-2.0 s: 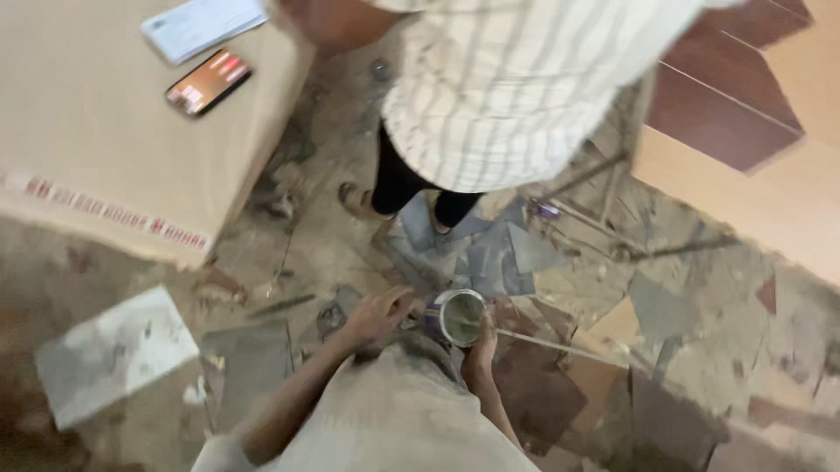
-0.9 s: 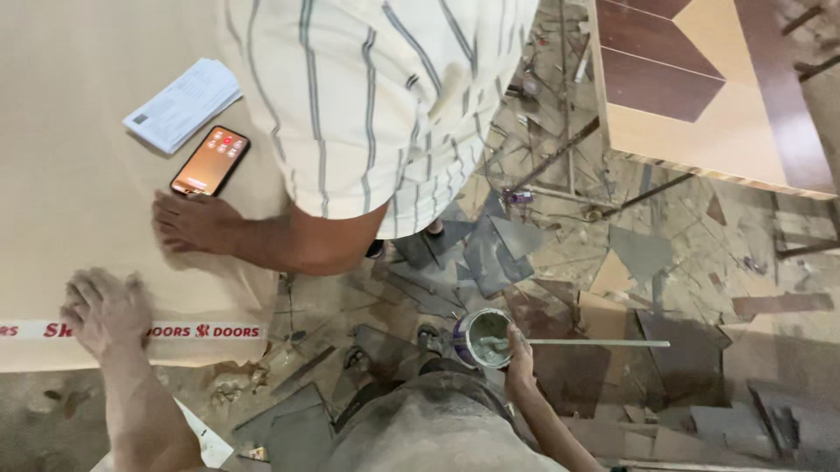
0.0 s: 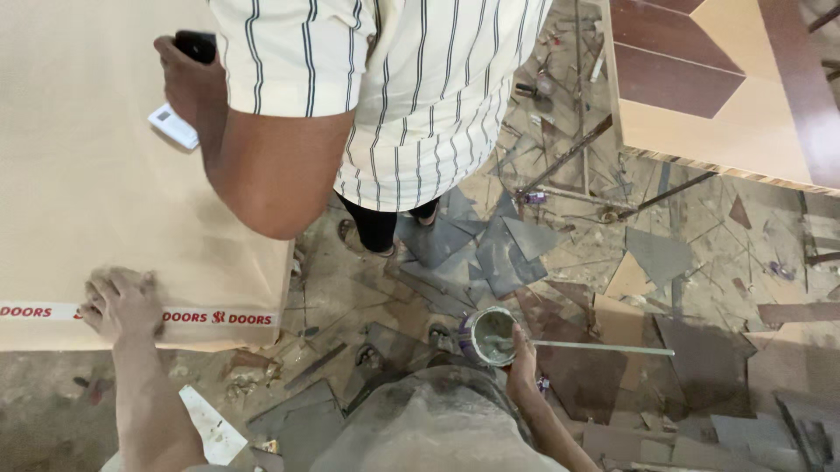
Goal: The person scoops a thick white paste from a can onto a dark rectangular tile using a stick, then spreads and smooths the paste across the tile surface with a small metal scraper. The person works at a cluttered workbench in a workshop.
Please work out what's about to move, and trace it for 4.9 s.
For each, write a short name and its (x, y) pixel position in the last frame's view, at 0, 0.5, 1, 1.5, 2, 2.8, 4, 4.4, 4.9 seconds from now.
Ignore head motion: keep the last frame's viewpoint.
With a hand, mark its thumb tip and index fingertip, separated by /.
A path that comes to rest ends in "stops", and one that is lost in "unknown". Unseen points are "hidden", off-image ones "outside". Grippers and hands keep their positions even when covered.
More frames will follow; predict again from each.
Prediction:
purple can of paste: (490, 337) (491, 343) (476, 342) (453, 335) (455, 340) (488, 285) (427, 282) (437, 277) (443, 271)
long thin stick: (580, 346) (586, 359) (573, 350) (550, 329) (572, 335) (500, 286) (521, 300) (530, 291) (536, 280)
left hand: (151, 269)/(109, 265) (170, 272)/(130, 264) (192, 275)/(160, 258) (234, 284)/(191, 270) (405, 320)/(444, 314) (207, 262)/(153, 262) (182, 253)/(152, 244) (177, 258)/(154, 246) (169, 240)/(127, 235)
right hand: (519, 328)/(512, 324) (521, 337)/(510, 335) (506, 332)/(492, 327) (480, 320)/(467, 318) (485, 325)/(467, 319) (515, 271)/(491, 274) (456, 274)/(451, 274) (466, 272)/(456, 269) (470, 264)/(462, 258)

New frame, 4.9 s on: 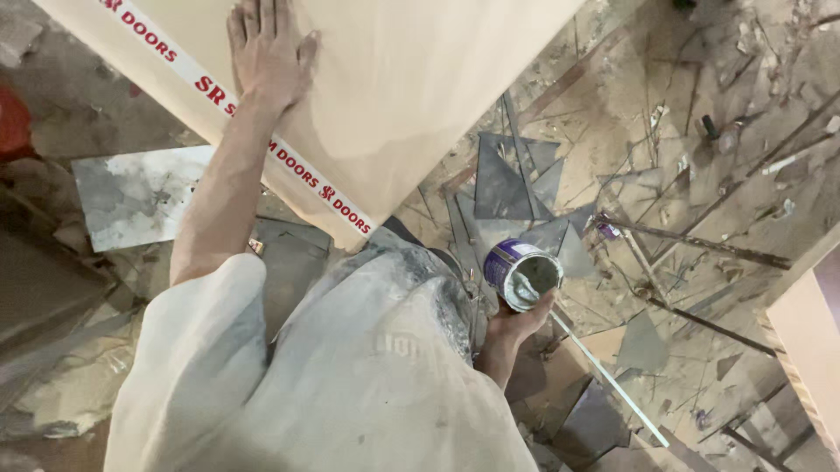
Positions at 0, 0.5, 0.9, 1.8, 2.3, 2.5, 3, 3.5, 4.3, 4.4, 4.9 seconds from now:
purple can of paste: (522, 274) (508, 281) (510, 277) (504, 286) (542, 319) (550, 340) (576, 394) (636, 453) outside outside outside
long thin stick: (595, 362) (567, 375) (571, 365) (561, 375) (596, 469) outside outside outside outside outside outside
left hand: (315, 38)/outside (326, 86)/(290, 35) (345, 116)/(309, 65) (378, 181)/(354, 125) (531, 257)/(539, 294) (548, 281)/(550, 319) (597, 355)/(567, 375) (669, 446)/(642, 466) outside outside outside
right hand: (553, 296)/(546, 277) (536, 302)/(528, 289) (539, 297)/(529, 288) (531, 306)/(525, 296) (576, 358)/(578, 335) (579, 370)/(583, 352) (614, 442)/(609, 424) outside outside outside outside

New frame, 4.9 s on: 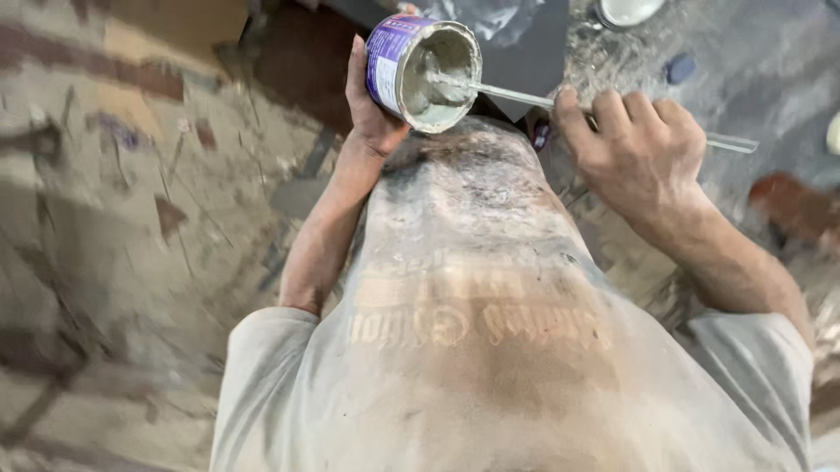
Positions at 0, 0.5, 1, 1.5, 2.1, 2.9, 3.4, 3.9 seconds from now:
purple can of paste: (421, 72) (437, 37) outside outside outside outside outside outside
long thin stick: (591, 113) (615, 90) (561, 111) (504, 117) (489, 100) (475, 73) (482, 88) (496, 71)
left hand: (356, 40)/(410, 14) outside outside outside outside outside outside outside
right hand: (577, 107)/(573, 90) (597, 72)/(577, 33) (550, 135)/(550, 81) (504, 123)/(506, 105) (498, 133)/(501, 119) (480, 102)/(483, 102) (478, 98)/(485, 109) (503, 89)/(515, 88)

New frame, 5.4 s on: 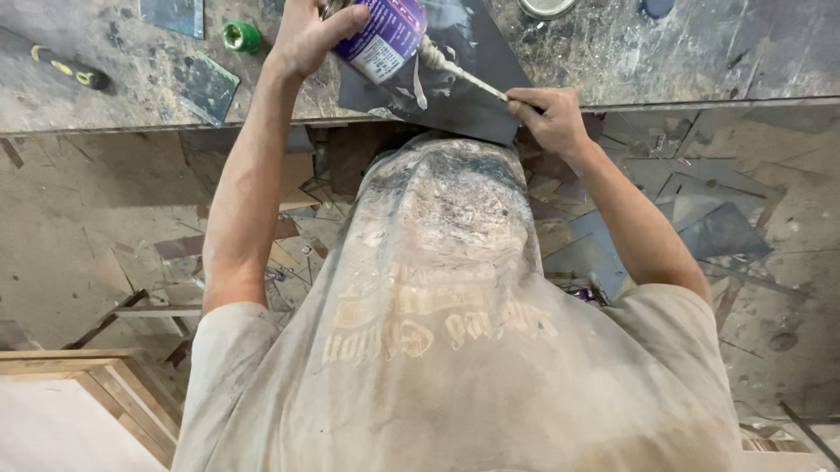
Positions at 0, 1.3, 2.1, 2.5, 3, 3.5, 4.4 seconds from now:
purple can of paste: (381, 34) (351, 46) (383, 56) (376, 62) (356, 52) (354, 54) (353, 63)
long thin stick: (501, 96) (483, 90) (529, 66) (489, 109) (467, 112) (492, 90) (488, 80)
left hand: (364, 25)/outside (289, 23)/(329, 9) (335, 15)/(360, 22) (316, 25)/(357, 29) (290, 26)/(335, 19) (310, 35)/(316, 31) (286, 52)/(306, 28)
right hand: (511, 105)/(509, 94) (500, 110)/(506, 114) (518, 76)/(482, 41) (501, 121)/(477, 95) (487, 129)/(474, 113) (506, 99)/(498, 99) (504, 101)/(506, 81)

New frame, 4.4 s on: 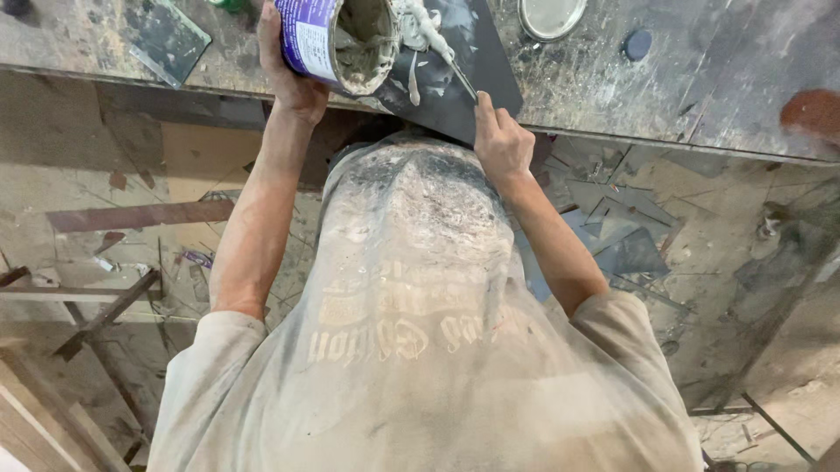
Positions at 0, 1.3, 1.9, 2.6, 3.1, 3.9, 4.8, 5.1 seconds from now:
purple can of paste: (337, 42) (334, 45) (345, 37) (350, 53) (350, 45) (353, 37) (341, 29) (328, 29)
long thin stick: (469, 87) (477, 83) (510, 61) (466, 108) (494, 81) (506, 82) (465, 92) (497, 63)
left hand: (266, 14)/outside (261, 23)/(298, 1) outside (281, 2)/outside (282, 5)/outside outside outside (254, 6)/outside
right hand: (481, 109)/(486, 90) (490, 105)/(495, 95) (474, 54)/(456, 27) (458, 114)/(438, 93) (491, 98)/(461, 63) (493, 96)/(463, 64) (486, 108)/(474, 91) (515, 86)/(504, 71)

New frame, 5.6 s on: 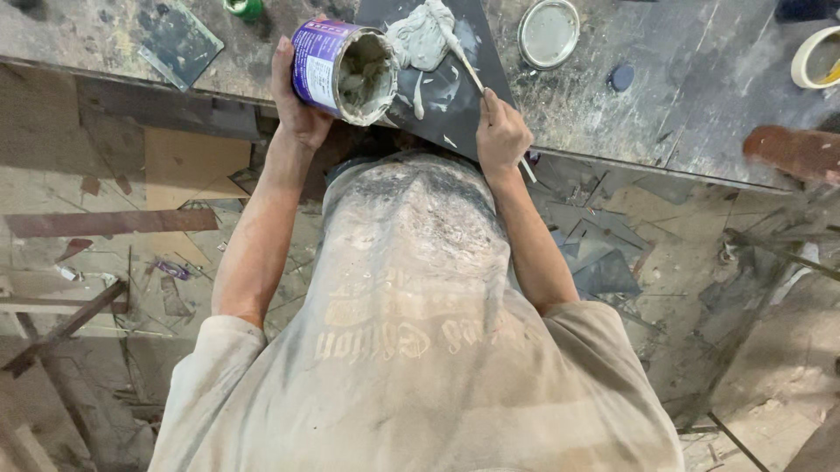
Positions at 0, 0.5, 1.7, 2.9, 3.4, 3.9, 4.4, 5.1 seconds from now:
purple can of paste: (344, 71) (344, 76) (361, 94) (385, 94) (377, 83) (384, 91) (373, 97) (352, 55)
long thin stick: (483, 92) (477, 105) (497, 104) (516, 139) (539, 119) (543, 139) (477, 168) (497, 119)
left hand: (279, 42)/(321, 20) (275, 52)/(330, 28) (296, 71)/(353, 45) (324, 62)/(377, 46) (304, 53)/(359, 34) (320, 57)/(365, 55) (303, 73)/(348, 69) (284, 34)/(316, 21)
right hand: (482, 100)/(487, 91) (486, 118)/(489, 115) (514, 131)/(508, 140) (490, 142)/(462, 127) (509, 125)/(483, 99) (506, 157)/(469, 117) (467, 178)/(451, 157) (515, 134)/(497, 124)

